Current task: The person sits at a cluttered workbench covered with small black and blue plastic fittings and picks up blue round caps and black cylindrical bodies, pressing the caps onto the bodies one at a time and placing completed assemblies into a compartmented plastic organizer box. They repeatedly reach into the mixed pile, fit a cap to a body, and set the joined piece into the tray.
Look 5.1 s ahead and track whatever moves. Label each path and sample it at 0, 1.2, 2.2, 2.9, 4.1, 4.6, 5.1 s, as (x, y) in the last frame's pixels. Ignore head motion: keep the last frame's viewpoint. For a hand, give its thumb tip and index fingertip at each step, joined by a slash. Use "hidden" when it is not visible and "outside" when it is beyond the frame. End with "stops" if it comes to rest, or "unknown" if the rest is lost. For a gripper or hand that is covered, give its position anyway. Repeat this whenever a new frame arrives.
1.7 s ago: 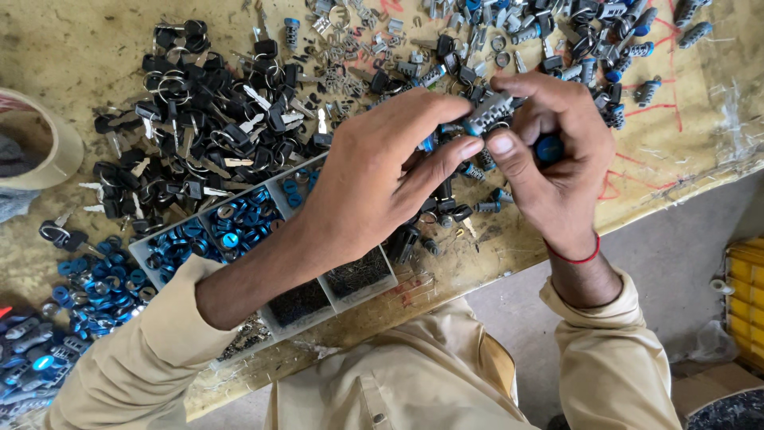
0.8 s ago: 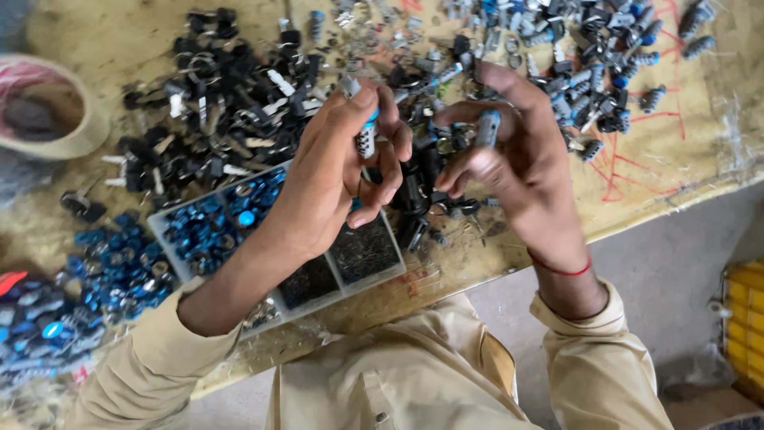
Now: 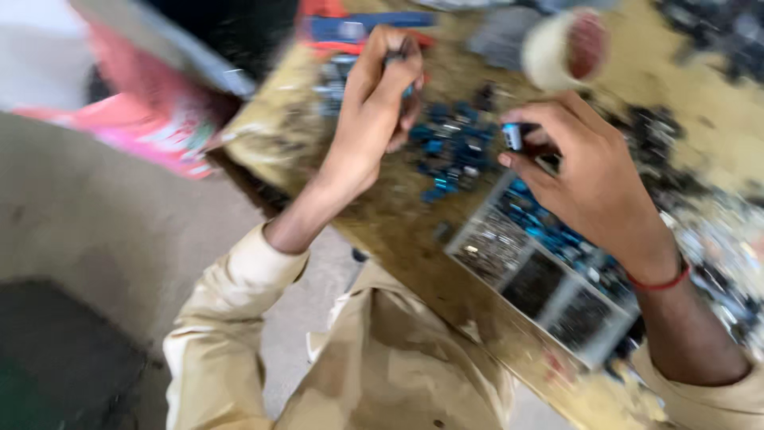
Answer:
left hand: (412, 66)/(412, 65) (491, 301)/(542, 286) (644, 325)/(657, 314) (705, 354)/(734, 355) (689, 356)/(723, 362) (604, 378)/(621, 384) (618, 372)/(645, 384)
right hand: (501, 164)/(505, 121) outside outside outside outside unknown

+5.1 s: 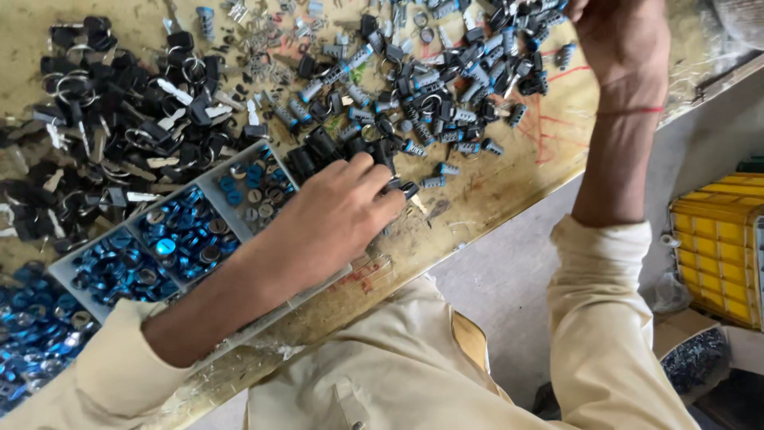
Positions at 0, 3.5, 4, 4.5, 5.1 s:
grey lock cylinder with blue cap: hidden (341, 92) (354, 86) (347, 35) (422, 144)
left hand: (368, 219)/(387, 200) (345, 112)/(356, 94) (358, 110)/(368, 85) (349, 53)/(371, 31) (409, 156)/(434, 123)

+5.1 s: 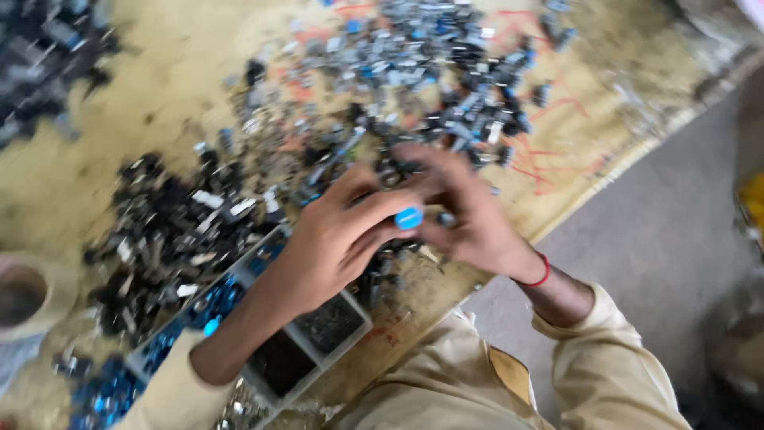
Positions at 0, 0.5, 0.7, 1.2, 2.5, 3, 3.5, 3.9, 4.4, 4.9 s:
grey lock cylinder with blue cap: (408, 219) (341, 246) (349, 234) hidden (396, 211) (392, 240) (387, 278) (381, 317) (351, 412) outside
grey lock cylinder with blue cap: hidden (543, 95) (558, 93) (475, 229) (412, 192) (404, 183) (408, 234) (412, 298) (381, 375) outside
grey lock cylinder with blue cap: hidden hidden hidden hidden hidden hidden (472, 235) (448, 238) (446, 338) (397, 259)
left hand: (401, 229)/(414, 200) (342, 225)/(351, 239) (388, 220)/(382, 240) (477, 237)/(478, 213) (406, 191)/(424, 202) (417, 191)/(421, 197) (454, 233)/(477, 196) (412, 326)/(421, 274) (386, 383)/(381, 355) outside/(292, 416)
right hand: (405, 230)/(407, 153) (532, 100)/(549, 85) (545, 101)/(566, 78) (467, 235)/(486, 201) outside/(576, 12) (527, 39)/(538, 51) (469, 204)/(444, 221) (441, 252)/(434, 223) (427, 330)/(439, 317) (392, 271)/(383, 254)

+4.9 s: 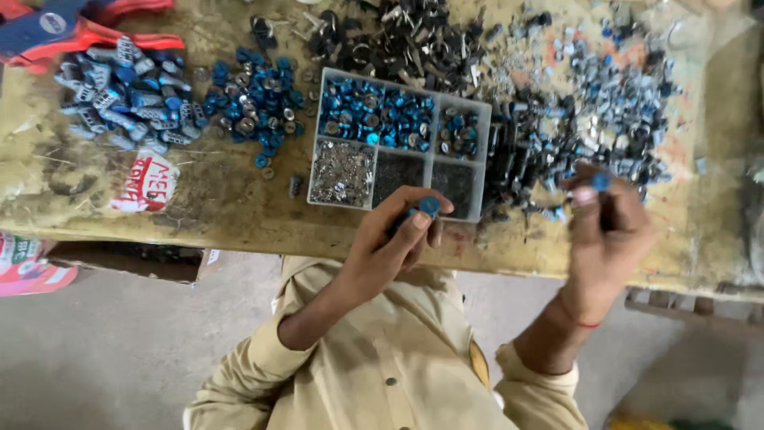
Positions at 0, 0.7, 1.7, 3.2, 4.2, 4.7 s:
grey lock cylinder with blue cap: (401, 223) (409, 243) (378, 217) hidden hidden hidden
grey lock cylinder with blue cap: (429, 207) (426, 239) (392, 205) hidden hidden hidden
grey lock cylinder with blue cap: hidden hidden hidden hidden (531, 230) (481, 225)
left hand: (422, 212)/(446, 205) (420, 247)/(440, 240) (365, 173)/(393, 181) (437, 207)/(452, 195) (515, 231)/(537, 195) (482, 231)/(498, 211)
right hand: (580, 186)/(582, 173) (529, 247)/(550, 229) (398, 218)/(397, 175) outside (523, 248)/(566, 225) (621, 240)/(623, 235)

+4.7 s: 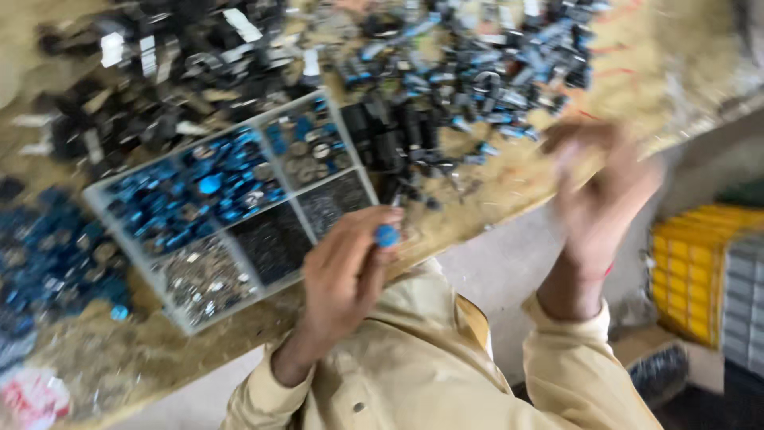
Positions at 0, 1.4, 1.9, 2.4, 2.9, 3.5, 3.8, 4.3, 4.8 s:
grey lock cylinder with blue cap: (386, 235) (387, 221) (391, 218) (392, 217) (392, 215) (354, 245) (164, 299) hidden hidden
grey lock cylinder with blue cap: hidden (552, 112) (493, 157) (471, 164) (412, 205) (379, 244) (173, 286) hidden hidden
left hand: (392, 237)/(395, 213) (390, 222)/(392, 207) (390, 223)/(396, 202) (392, 225)/(396, 203) (401, 235)/(390, 195) (363, 262)/(364, 233) (148, 304)/(130, 279) outside (357, 245)/(359, 230)
right hand: (559, 157)/(560, 148) (540, 115)/(566, 96) (491, 168)/(487, 143) (492, 155)/(463, 155) (422, 217)/(410, 197) (387, 252)/(384, 236) (326, 254)/(309, 247) (386, 209)/(379, 206) (583, 116)/(580, 107)

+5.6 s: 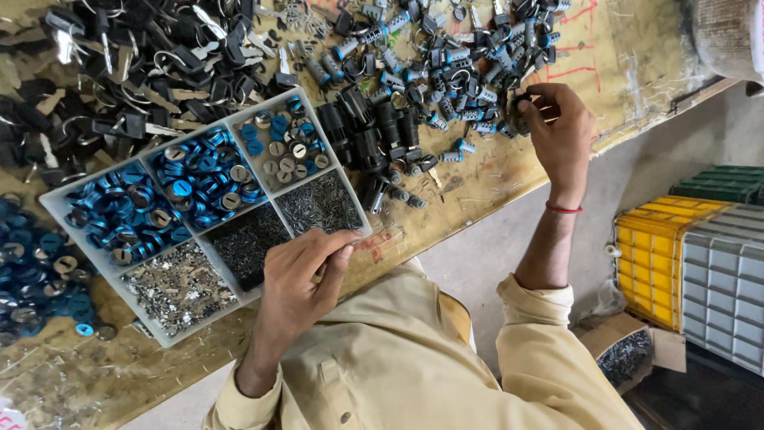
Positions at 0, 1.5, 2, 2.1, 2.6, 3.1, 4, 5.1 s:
black lock body with key: (522, 113) (380, 119) (245, 73) outside hidden hidden hidden hidden
grey lock cylinder with blue cap: hidden hidden hidden hidden hidden hidden (511, 103) (472, 151)
left hand: (349, 244)/(355, 235) (355, 233)/(357, 215) (364, 225)/(366, 208) (362, 222)/(365, 205) (359, 232)/(363, 212) (361, 252)/(369, 235) (368, 244)/(373, 231) (368, 241)/(375, 231)
right hand: (526, 104)/(535, 92) (372, 138)/(380, 107) (249, 105)/(210, 79) (114, 35)/outside (8, 10)/outside (519, 152)/(520, 136) (537, 101)/(540, 104) (472, 159)/(475, 138)

